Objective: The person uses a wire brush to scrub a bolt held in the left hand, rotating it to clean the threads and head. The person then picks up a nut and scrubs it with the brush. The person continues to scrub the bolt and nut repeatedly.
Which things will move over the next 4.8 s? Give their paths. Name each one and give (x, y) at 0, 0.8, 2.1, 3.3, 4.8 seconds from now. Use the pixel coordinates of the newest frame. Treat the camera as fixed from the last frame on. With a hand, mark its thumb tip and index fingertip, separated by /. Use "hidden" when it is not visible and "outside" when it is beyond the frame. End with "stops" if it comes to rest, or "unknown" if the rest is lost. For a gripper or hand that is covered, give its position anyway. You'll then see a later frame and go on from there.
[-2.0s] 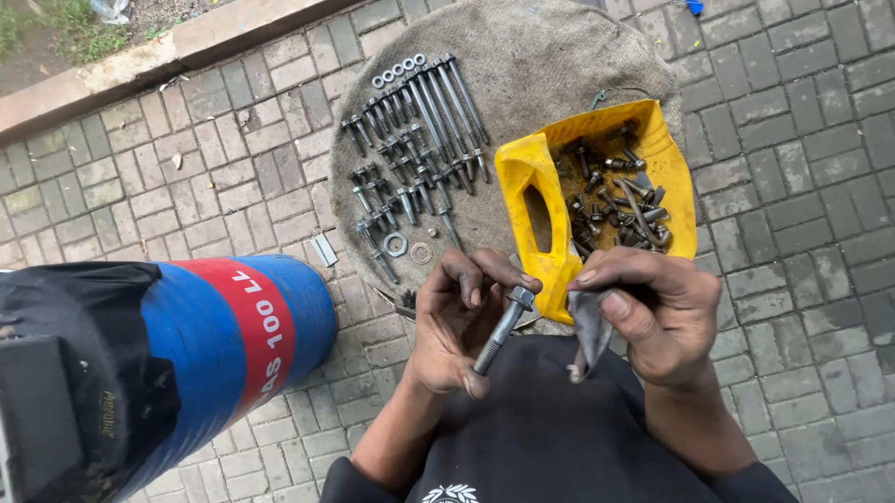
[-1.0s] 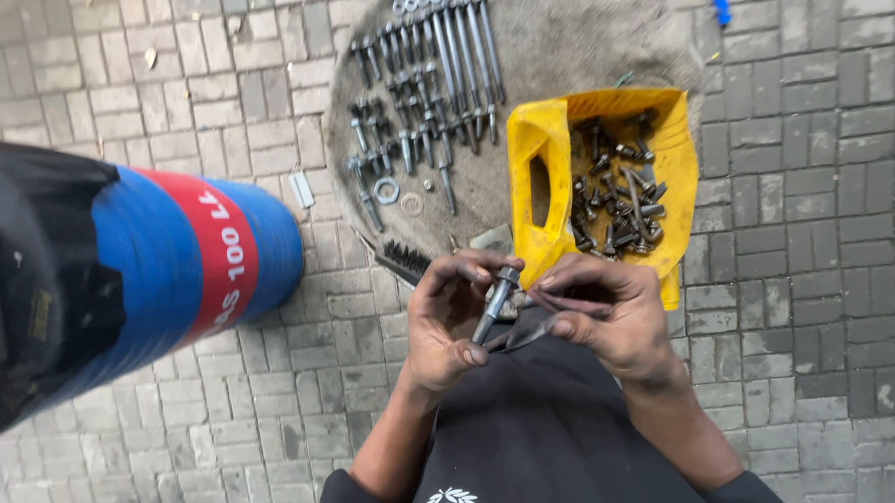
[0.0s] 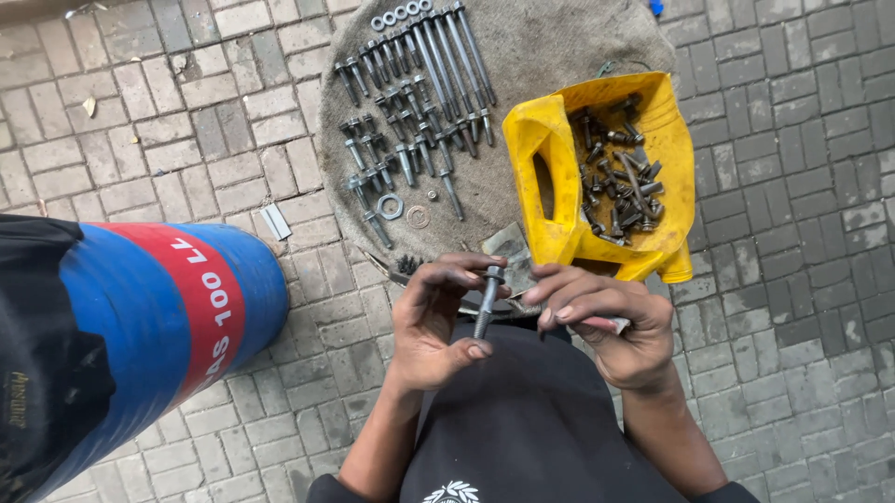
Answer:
silver hex flange bolt: (488, 302) (556, 332) (550, 295) (543, 287) (553, 282)
left hand: (491, 354)/(472, 284) (573, 382)/(527, 298) (559, 346)/(520, 272) (555, 343)/(521, 263) (561, 340)/(520, 242)

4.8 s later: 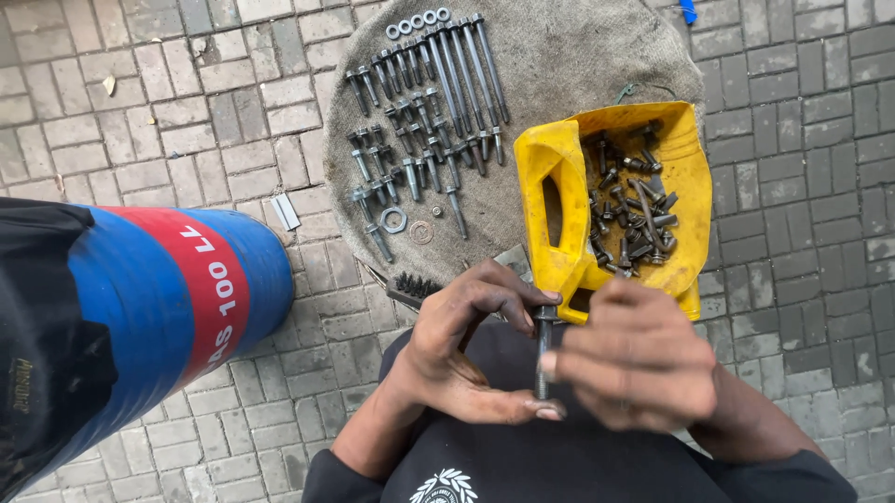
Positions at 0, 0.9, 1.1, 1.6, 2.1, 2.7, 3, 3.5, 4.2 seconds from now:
silver hex flange bolt: (544, 351) (529, 349) (523, 352) (518, 356) (518, 357) (531, 353) (530, 349) (531, 346) (524, 339)
folded piece of gray sandpaper: hidden hidden hidden hidden hidden (579, 345) (587, 310) (563, 332) (530, 352)
left hand: (547, 411)/(513, 306) (530, 412)/(448, 290) (532, 420)/(496, 316) (528, 422)/(499, 323) (518, 423)/(498, 324) (540, 407)/(521, 304) (532, 409)/(516, 304) (537, 402)/(505, 291) (532, 405)/(498, 305)
right hand: (572, 382)/(549, 362) (546, 386)/(528, 371) (553, 369)/(525, 354) (539, 398)/(521, 375) (541, 406)/(517, 381) (556, 349)/(537, 321) (551, 333)/(559, 295) (526, 340)/(540, 324) (528, 363)/(526, 340)

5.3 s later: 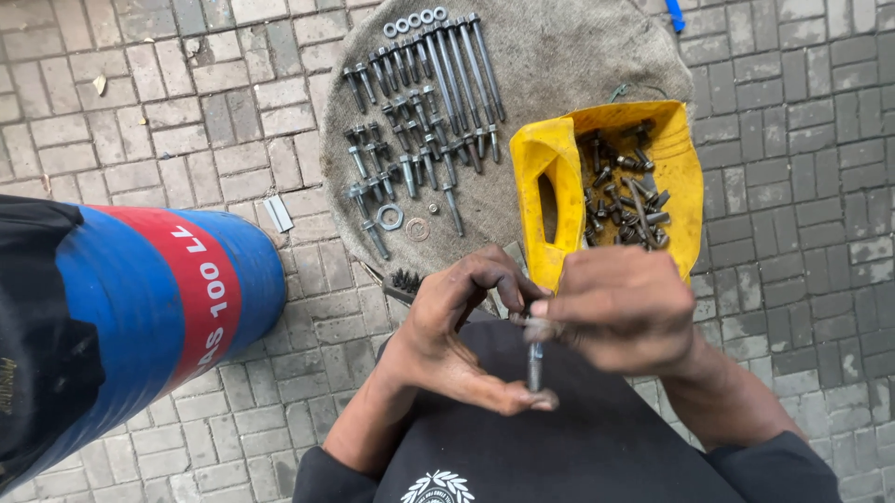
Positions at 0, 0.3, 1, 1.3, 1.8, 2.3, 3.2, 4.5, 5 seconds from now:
silver hex flange bolt: (536, 354) (542, 335) (542, 328) (538, 334) (528, 354) (536, 349) (532, 356) (551, 396) (489, 311)
folded piece of gray sandpaper: (540, 330) (542, 355) (535, 336) (542, 314) (598, 269) (608, 349) (566, 366) (584, 452) (601, 414)
left hand: (545, 408)/(510, 306) (551, 400)/(488, 263) (554, 382)/(526, 281) (553, 376)/(486, 255) (541, 411)/(498, 321) (544, 410)/(504, 316) (548, 407)/(501, 323) (564, 466)/(515, 372) (513, 357)/(450, 310)
right hand: (536, 329)/(535, 312) (544, 355)/(535, 335) (556, 330)/(535, 320) (545, 306)/(531, 294) (588, 266)/(599, 256) (586, 359)/(577, 326) (552, 370)/(542, 334) (593, 444)/(557, 405) unknown

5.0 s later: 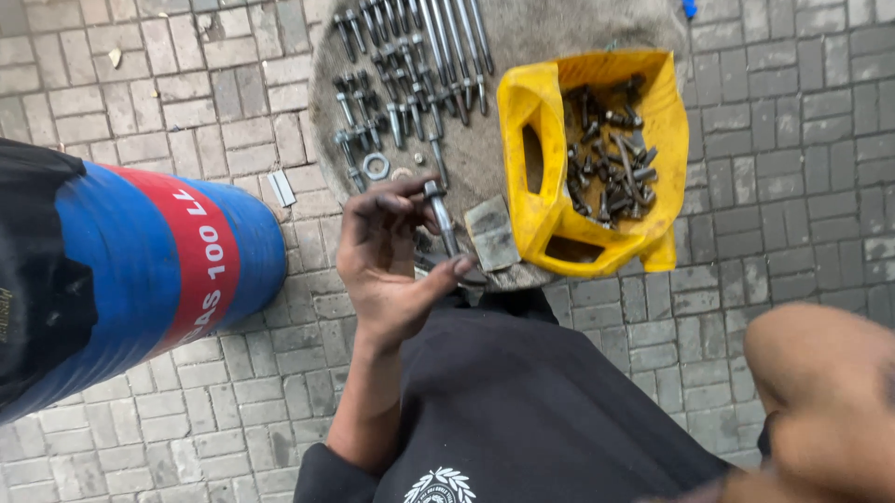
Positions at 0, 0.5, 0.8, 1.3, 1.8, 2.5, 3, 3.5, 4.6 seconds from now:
silver hex flange bolt: (442, 218) (461, 254) (483, 275) (592, 248) (586, 243) (516, 241) (550, 225) (543, 221) (539, 212)
folded piece of gray sandpaper: (546, 315) (565, 285) (576, 269) (619, 242) (611, 227) (623, 228) (593, 219) (567, 243) (548, 220)
left hand: (465, 264)/(403, 216) (490, 292)/(428, 248) (510, 313)/(458, 266) (629, 287)/(565, 221) (610, 271)/(572, 202) (492, 289)/(537, 200) (556, 280)/(552, 183) (549, 271)/(543, 172) (538, 253)/(536, 165)

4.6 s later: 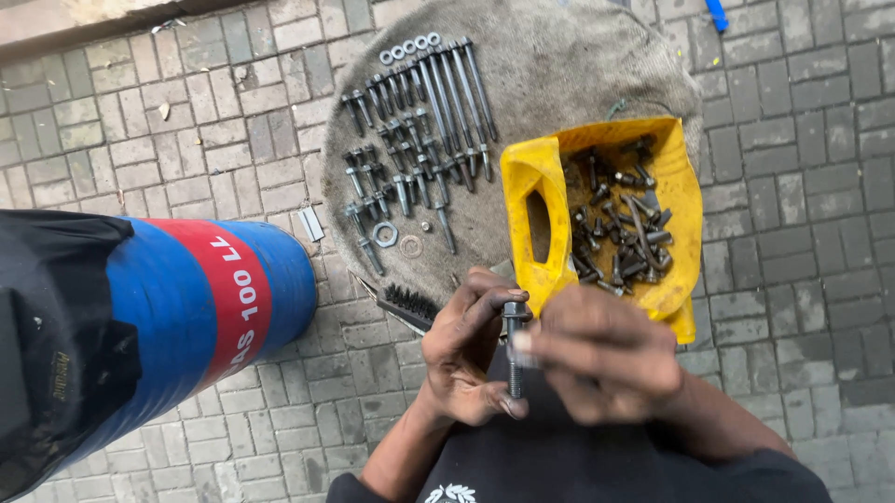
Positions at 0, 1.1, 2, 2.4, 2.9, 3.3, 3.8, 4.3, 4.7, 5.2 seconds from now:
silver hex flange bolt: (515, 349) (515, 342) (513, 359) (505, 357) (500, 362) (501, 368) (504, 365) (507, 373) (511, 368) (507, 375)
folded piece of gray sandpaper: (524, 356) (520, 364) (527, 355) (514, 386) (513, 385) (513, 396) (516, 400) (519, 411) (535, 361) (529, 370)
left hand: (509, 402)/(515, 291) (509, 391)/(517, 289) (492, 413)/(521, 301) (493, 407)/(515, 299) (489, 416)/(509, 304) (490, 428)/(513, 305) (494, 425)/(513, 305) (498, 438)/(521, 309) (496, 443)/(520, 314) (493, 449)/(519, 320)
right hand: (539, 365)/(520, 346) (541, 361)/(522, 338) (539, 368)/(519, 345) (536, 386)/(511, 358) (533, 391)/(510, 361) (539, 385)/(513, 365) (540, 392)/(516, 369) (547, 392)/(521, 376) (545, 356)/(526, 358) (544, 372)/(516, 366)

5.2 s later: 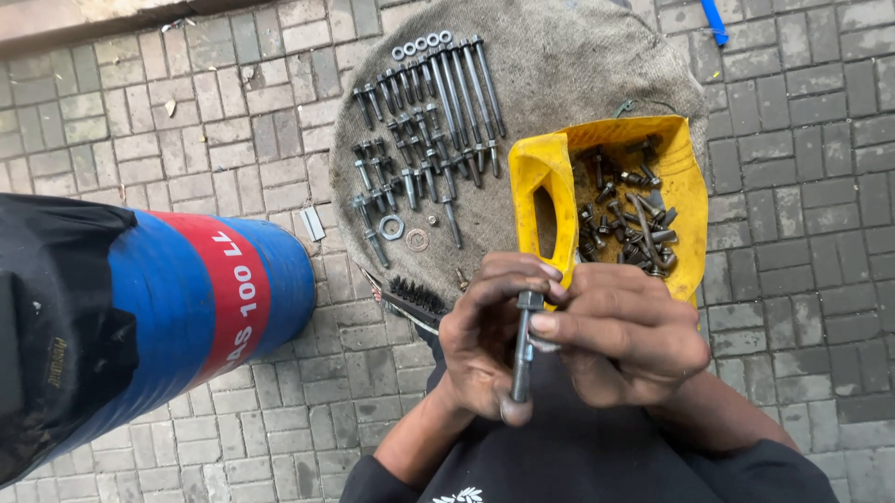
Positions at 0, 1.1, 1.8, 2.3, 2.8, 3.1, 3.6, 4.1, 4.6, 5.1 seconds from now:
silver hex flange bolt: (524, 345) (518, 357) (473, 327) (502, 336) (524, 342) (527, 336) (537, 333) stops
folded piece of gray sandpaper: (545, 342) (530, 395) (581, 325) (591, 310) (562, 334) (554, 327) (555, 321) (560, 333) (553, 339) (550, 343)
left hand: (511, 415)/(536, 293) (504, 417)/(523, 299) (441, 381)/(498, 282) (486, 396)/(514, 287) (525, 409)/(525, 288) (525, 398)/(528, 284) (536, 394)/(535, 280) stops
right hand: (561, 345)/(532, 338) (551, 369)/(525, 361) (551, 333)/(563, 320) (571, 325)/(575, 304) (558, 341)/(545, 318) (560, 341)/(548, 309) (565, 343)/(554, 310) (567, 355)/(556, 321) (565, 359)/(554, 329) (564, 361)/(552, 331)

